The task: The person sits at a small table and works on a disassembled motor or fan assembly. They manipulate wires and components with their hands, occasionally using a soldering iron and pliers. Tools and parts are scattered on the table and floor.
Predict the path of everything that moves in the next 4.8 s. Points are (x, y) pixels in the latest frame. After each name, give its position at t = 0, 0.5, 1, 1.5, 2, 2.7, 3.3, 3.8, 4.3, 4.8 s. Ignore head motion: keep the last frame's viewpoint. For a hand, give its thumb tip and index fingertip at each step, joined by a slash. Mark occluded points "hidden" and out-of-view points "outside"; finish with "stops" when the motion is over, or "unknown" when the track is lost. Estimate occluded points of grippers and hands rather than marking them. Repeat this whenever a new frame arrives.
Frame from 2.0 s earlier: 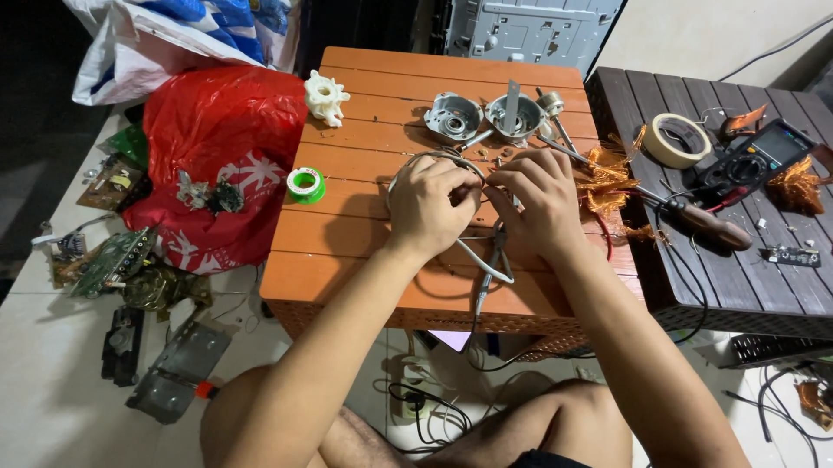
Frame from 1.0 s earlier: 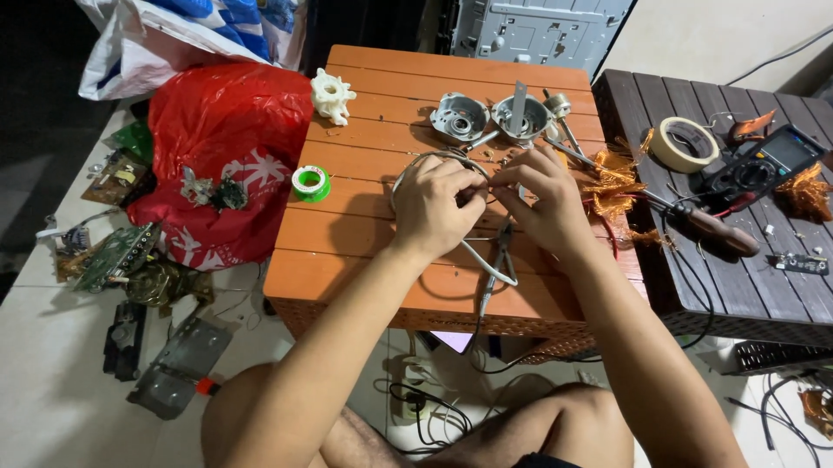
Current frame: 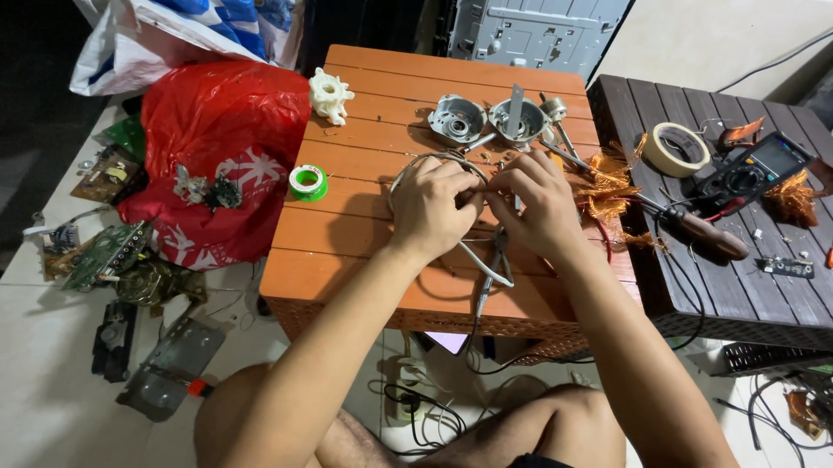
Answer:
right hand: (487, 190)/(493, 188) (505, 178)/(510, 173) (493, 184)/(495, 183) (489, 182)/(495, 186) (495, 181)/(500, 185) (489, 188)/(494, 184) (488, 188)/(494, 185) (485, 183)/(498, 186) (504, 184)/(501, 178) (487, 187)/(497, 184)

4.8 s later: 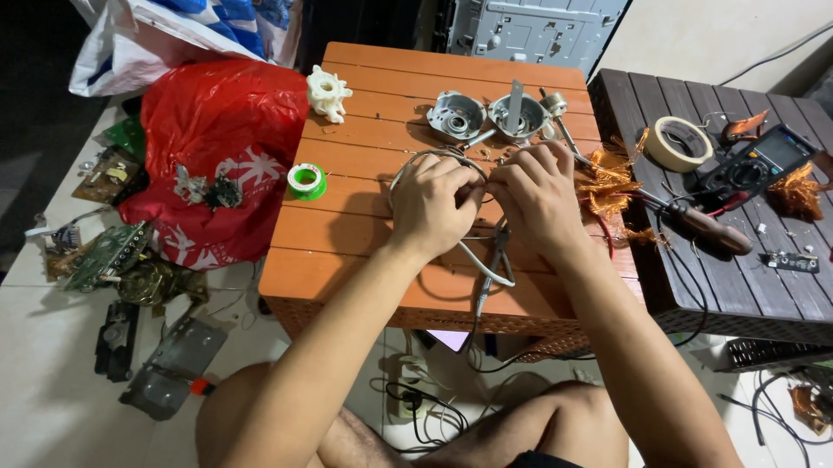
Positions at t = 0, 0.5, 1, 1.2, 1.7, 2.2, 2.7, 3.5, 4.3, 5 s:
copper-wound motor stator with grey cable: (462, 196) (463, 197) (463, 198) (464, 198) (455, 193) (455, 193) (453, 195) (454, 195) (449, 185) (455, 187)
thin copper wire strand: (485, 185) (486, 185) (487, 185) hidden hidden hidden (509, 150) (608, 164) (488, 115) (505, 128)
left hand: (482, 188)/(477, 188) (481, 189)/(476, 188) (479, 190)/(479, 189) (480, 192)/(480, 186) (475, 177)/(474, 179) (468, 166)/(470, 175) (471, 179)/(476, 171) (460, 172)/(456, 178) (448, 171)/(443, 173) (450, 161)/(461, 130)
right hand: (485, 183)/(495, 180) (508, 178)/(506, 169) (488, 184)/(496, 183) (496, 178)/(506, 184) (467, 225)/(481, 216) (543, 186)/(540, 183) (522, 149)/(521, 166) (627, 170)/(616, 173) (482, 127)/(484, 119) (488, 115)/(483, 107)

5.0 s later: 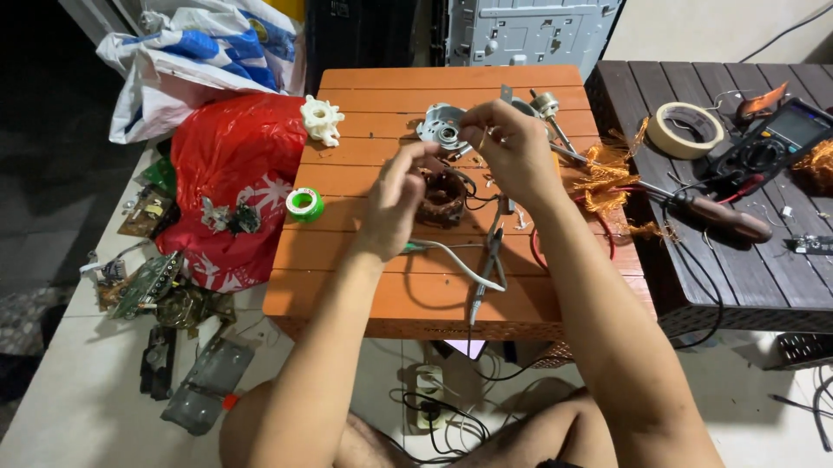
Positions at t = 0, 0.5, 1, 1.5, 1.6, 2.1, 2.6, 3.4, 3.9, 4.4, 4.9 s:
thin copper wire strand: (483, 137) (488, 158) (436, 150) (476, 144) (470, 150) (494, 168) (501, 175) (477, 145) (491, 176) (464, 203) (474, 203)
left hand: (416, 177)/(439, 144) (458, 164)/(449, 170) (429, 139)/(429, 139) (435, 158)/(435, 153) (437, 165)/(435, 158) (429, 188)/(432, 186) (442, 191)/(442, 193) (443, 193)/(444, 196) (450, 195)/(451, 194) (451, 196)/(451, 195) (455, 188)/(451, 191)
right hand: (465, 126)/(458, 118) (451, 142)/(448, 132) (440, 155)/(443, 148) (442, 167)/(448, 166) (443, 175)/(451, 173) (463, 131)/(467, 134) (460, 138)/(468, 137) (479, 152)/(483, 143) (499, 180)/(497, 175) (464, 212)/(471, 202) (481, 210)/(483, 212)

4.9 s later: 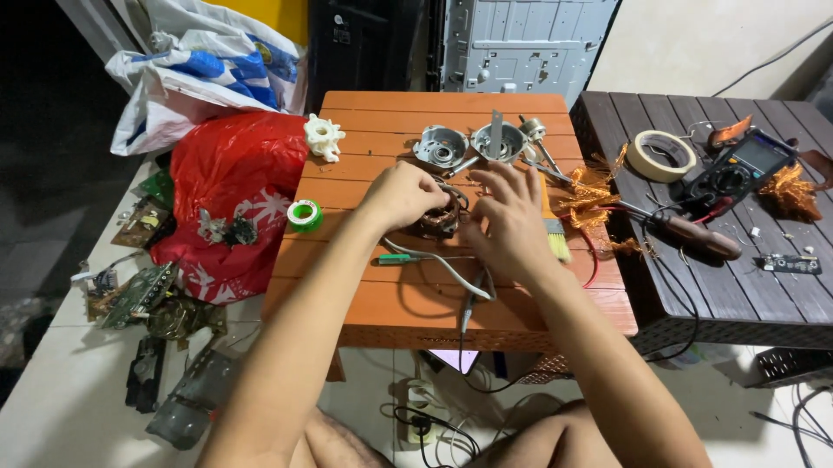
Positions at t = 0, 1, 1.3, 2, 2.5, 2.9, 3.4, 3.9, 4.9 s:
thin copper wire strand: (466, 217) hidden hidden hidden hidden hidden (459, 189) (448, 167) (431, 154)
left hand: (448, 202)/(445, 205) (451, 197)/(440, 209) (446, 202)/(442, 208) (452, 217)/(453, 219) (449, 217)/(449, 222) (460, 211)/(452, 221) (450, 193)/(450, 204) (440, 167)/(439, 175) (450, 178)/(451, 198)
right hand: (472, 224)/(474, 225) (595, 224)/(604, 233) (651, 301)/(657, 307) (664, 328)/(672, 328) outside/(486, 56) outside/(458, 14) (473, 201)/(464, 188) (470, 161)/(450, 131) (419, 151)/(425, 106)

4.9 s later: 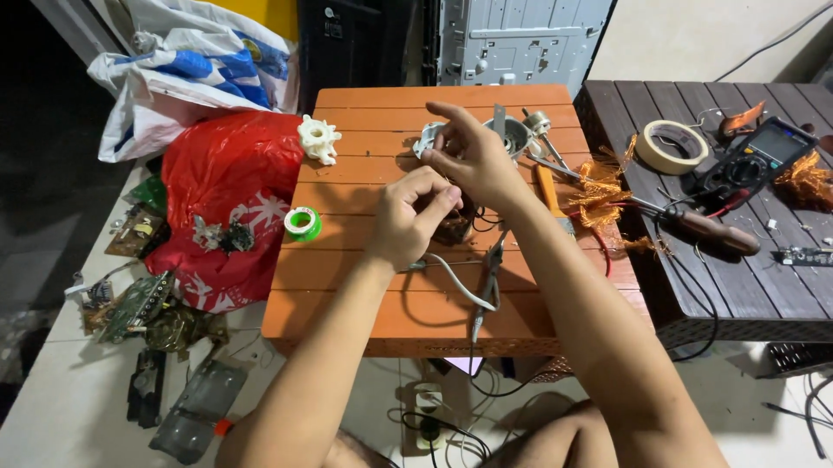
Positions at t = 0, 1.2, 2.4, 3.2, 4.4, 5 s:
thin copper wire strand: (436, 159) (449, 149) (482, 135) (469, 144) stops
left hand: (458, 185)/(459, 206) (455, 187)/(457, 210) (436, 174)/(440, 197) (429, 158)/(432, 167) (454, 183)/(455, 192) (437, 178)/(436, 183)
right hand: (422, 154)/(427, 107) (448, 142)/(447, 137) (484, 133)/(482, 126) (468, 135)/(462, 137) stops

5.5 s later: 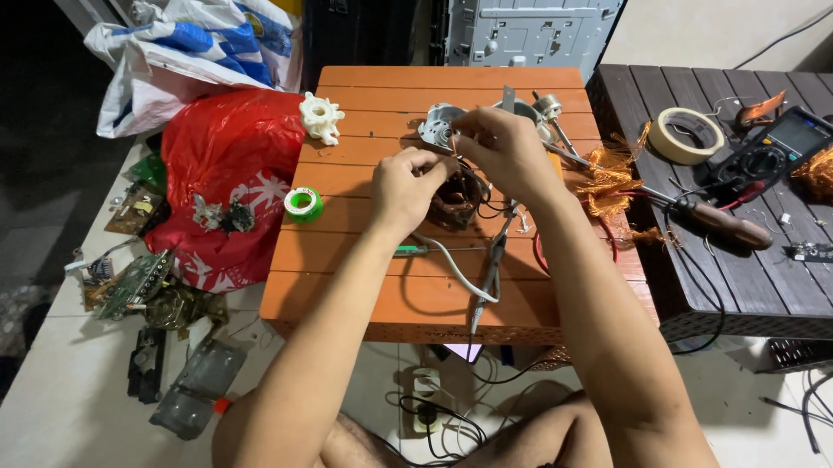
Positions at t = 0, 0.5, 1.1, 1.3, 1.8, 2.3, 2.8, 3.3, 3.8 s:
thin copper wire strand: (456, 144) (460, 166) (462, 177) (458, 184) (464, 182) (458, 182) hidden hidden hidden
left hand: (452, 160)/(451, 165) (451, 170)/(451, 170) (458, 187)/(455, 189) (460, 190)/(455, 192) (460, 189)/(450, 193) (460, 190)/(448, 197) (468, 195)/(452, 200) (465, 189)/(460, 195) (459, 188)/(457, 193)
right hand: (456, 143)/(455, 128) (459, 156)/(463, 162) (455, 166)/(465, 170) (454, 168)/(465, 168) (457, 173)/(464, 173) (455, 178)/(460, 178) (533, 152)/(532, 160) (474, 221)/(484, 216) (509, 238)/(511, 236)

